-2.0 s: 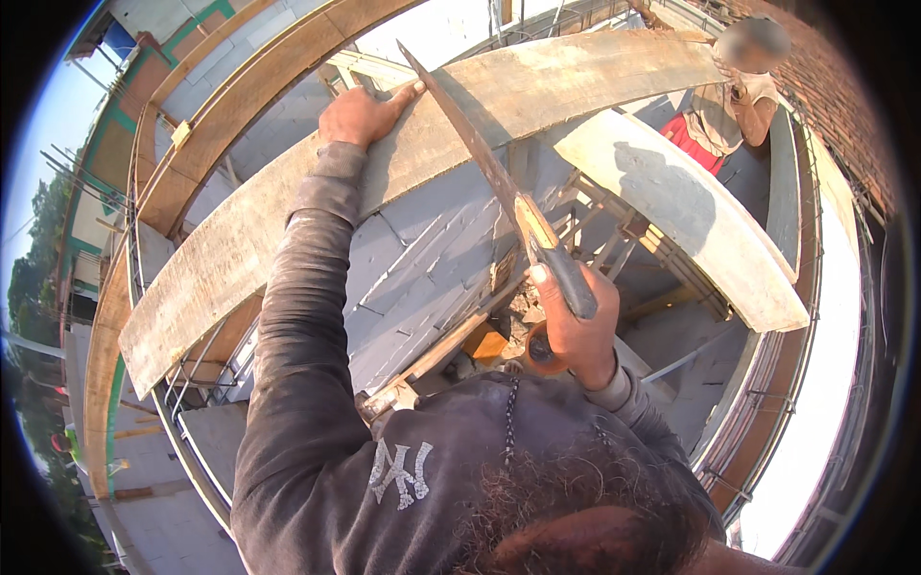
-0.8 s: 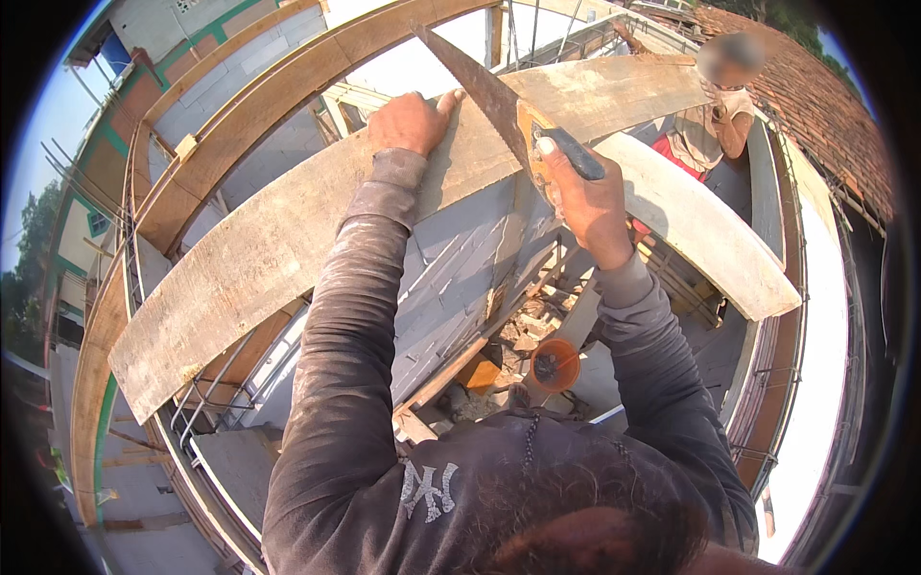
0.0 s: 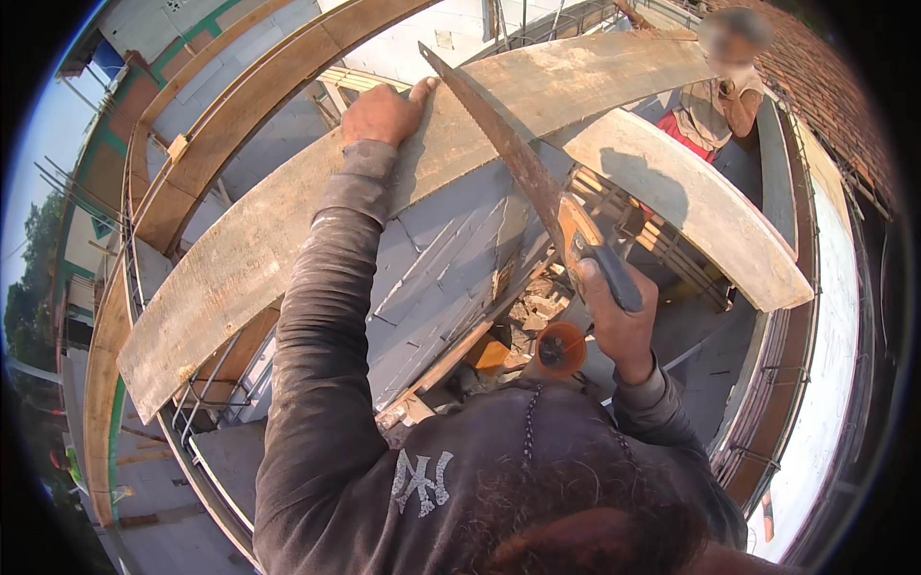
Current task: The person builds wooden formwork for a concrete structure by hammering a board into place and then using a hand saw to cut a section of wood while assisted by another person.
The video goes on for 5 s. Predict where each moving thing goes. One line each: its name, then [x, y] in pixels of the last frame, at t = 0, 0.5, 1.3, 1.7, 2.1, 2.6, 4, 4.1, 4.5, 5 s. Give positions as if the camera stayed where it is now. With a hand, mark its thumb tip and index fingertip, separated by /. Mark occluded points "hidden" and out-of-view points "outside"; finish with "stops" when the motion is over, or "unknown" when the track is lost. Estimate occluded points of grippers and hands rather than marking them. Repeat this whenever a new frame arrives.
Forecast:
hand saw with orange and black handle: [540, 187] [539, 197] [500, 110] [517, 146] [529, 182] [532, 184] [481, 92] [504, 136] [490, 107] [482, 98]
right hand: [586, 265]/[580, 258] [581, 263]/[577, 259] [539, 159]/[539, 174] [555, 207]/[552, 213] [571, 248]/[565, 241] [579, 260]/[572, 254] [516, 117]/[518, 135] [541, 185]/[539, 195] [523, 139]/[527, 154] [519, 131]/[524, 152]

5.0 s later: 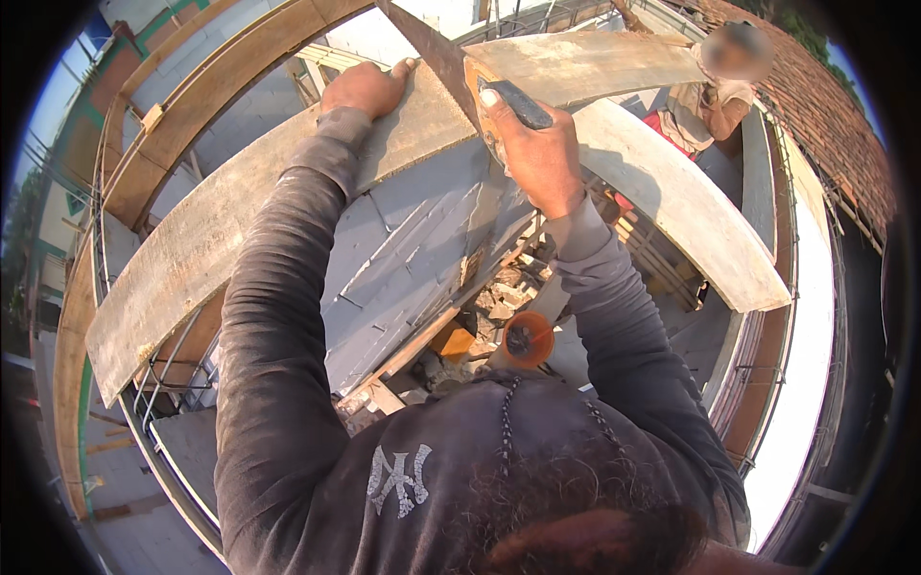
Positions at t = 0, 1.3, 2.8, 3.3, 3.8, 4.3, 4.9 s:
hand saw with orange and black handle: [460, 75] [506, 173] [528, 215] [532, 218] [524, 205] [521, 181] [510, 169]
left hand: [411, 62]/[372, 82] [397, 69]/[363, 91] [392, 72]/[358, 89] [397, 71]/[359, 88] stops
right hand: [497, 110]/[501, 132] [563, 233]/[551, 238] [592, 301]/[586, 275] [593, 307]/[588, 280] [588, 302]/[586, 275] [587, 269]/[582, 243] [585, 239]/[577, 215]

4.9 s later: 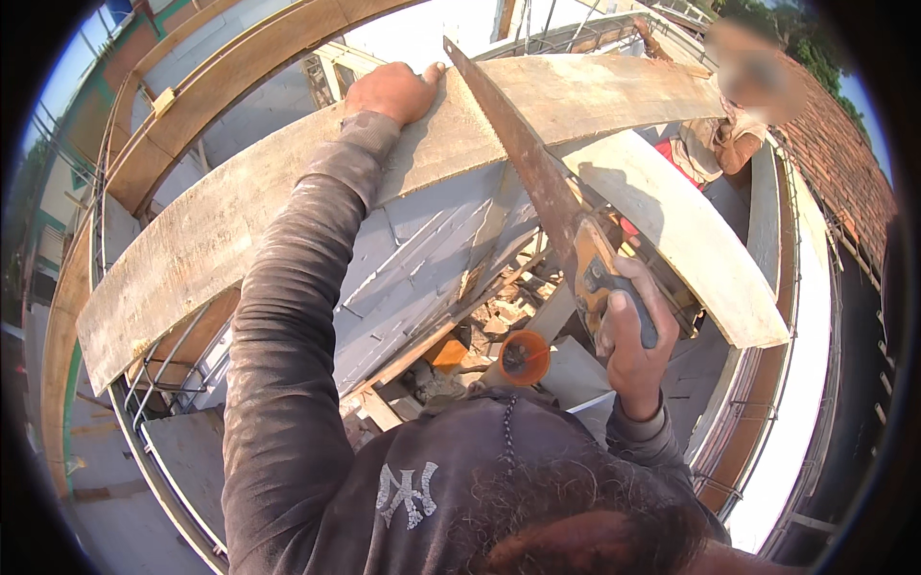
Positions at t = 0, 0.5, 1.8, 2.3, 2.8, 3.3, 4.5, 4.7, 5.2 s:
hand saw with orange and black handle: [554, 198] [544, 174] [538, 138] [545, 174] [555, 231] [563, 237] [551, 169] [515, 64] [541, 171]
long wooden plank: [423, 135] [421, 133] [428, 127] [419, 129] [415, 132] [422, 132] [420, 126] [442, 129] [422, 128]
left hand: [439, 69]/[400, 87] [438, 73]/[403, 92] [454, 65]/[412, 80] [441, 64]/[402, 80] [434, 69]/[394, 87] [442, 67]/[401, 84] [444, 60]/[406, 80] [470, 61]/[429, 79] [450, 65]/[408, 84]
right hand: [620, 280]/[613, 255] [616, 238]/[606, 209] [593, 182]/[585, 158] [602, 249]/[593, 224] [608, 309]/[605, 277] [621, 331]/[621, 294] [627, 234]/[612, 204] [577, 49]/[561, 40] [584, 253]/[585, 224]

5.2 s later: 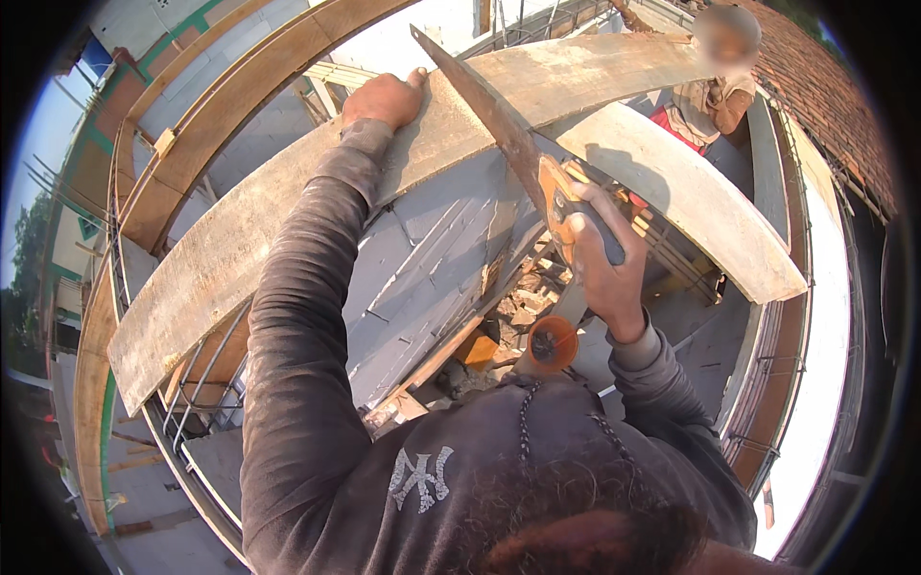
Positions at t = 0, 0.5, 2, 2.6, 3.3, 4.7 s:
hand saw with orange and black handle: [524, 155] [538, 195] [554, 224] [545, 197] [530, 98] [548, 198]
long wooden plank: [412, 135] [409, 135] [411, 140] [402, 135] [427, 121] [413, 129]
left hand: [426, 72]/[391, 96] [417, 72]/[380, 94] [415, 81]/[378, 102] [406, 69]/[378, 92] [437, 53]/[402, 73] [426, 71]/[389, 91]
right hand: [577, 224]/[575, 197] [593, 278]/[592, 250] [608, 305]/[608, 275] [620, 275]/[610, 249] [602, 111]/[584, 94] [596, 297]/[603, 254]

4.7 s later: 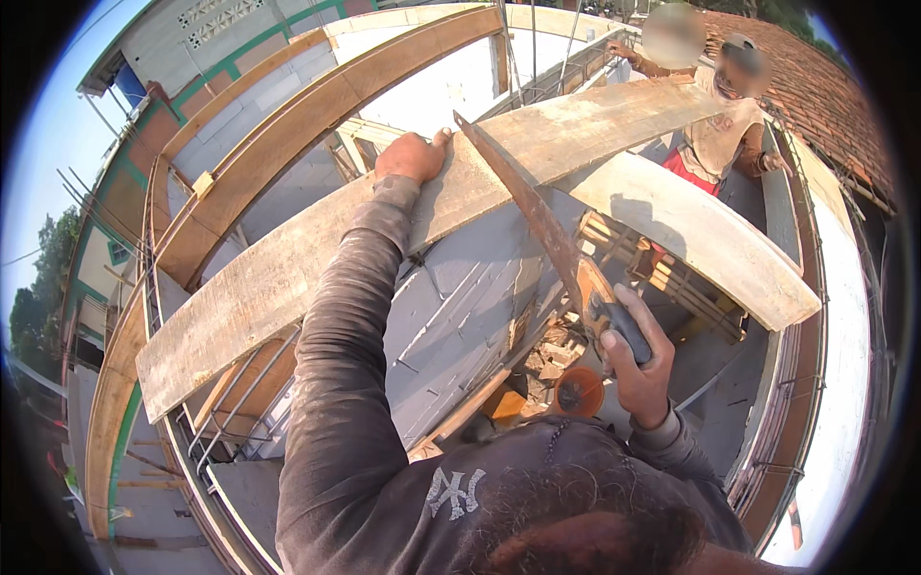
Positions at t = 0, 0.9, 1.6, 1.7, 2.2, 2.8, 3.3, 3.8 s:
hand saw with orange and black handle: [561, 250] [524, 197] [561, 247] [551, 247] [565, 255] [554, 227] [555, 225] [499, 171]
right hand: [608, 338]/[614, 297] [583, 232]/[579, 215] [622, 312]/[620, 288] [613, 303]/[611, 280] [626, 320]/[622, 295] [622, 285]/[618, 260] [617, 271]/[613, 245] [546, 215]/[547, 196]

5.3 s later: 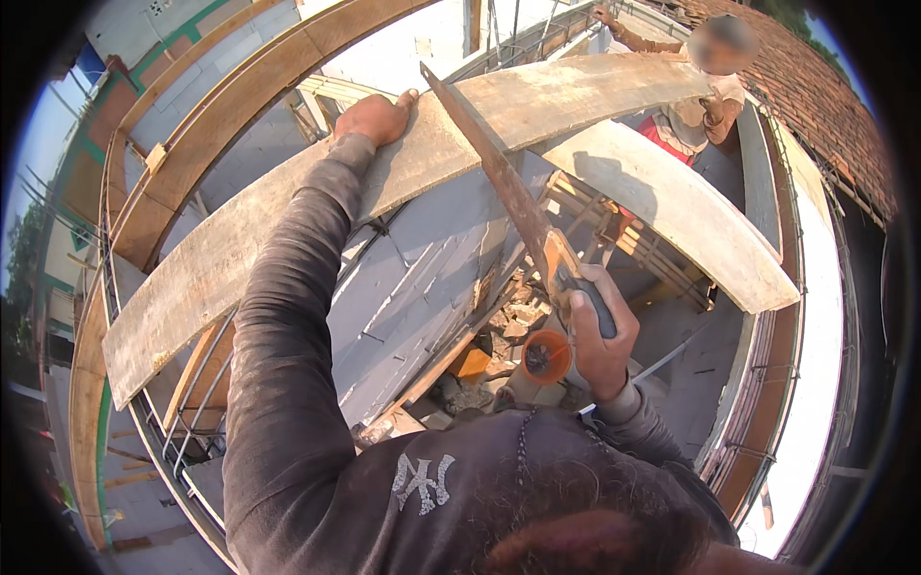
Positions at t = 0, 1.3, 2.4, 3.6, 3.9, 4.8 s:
hand saw with orange and black handle: [524, 213] [508, 140] [528, 236] [562, 246] [569, 230] [540, 173]
long wooden plank: [404, 151] [417, 133] [399, 147] [393, 133] [383, 123] [385, 127]
left hand: [415, 92]/[380, 113] [431, 62]/[391, 87] [412, 92]/[378, 111] [413, 69]/[369, 87] [415, 47]/[376, 71] [416, 49]/[367, 75]
right hand: [579, 301]/[583, 275] [551, 209]/[553, 185] [569, 320]/[576, 294] [606, 337]/[614, 310] [609, 309]/[616, 279] [578, 243]/[584, 213]

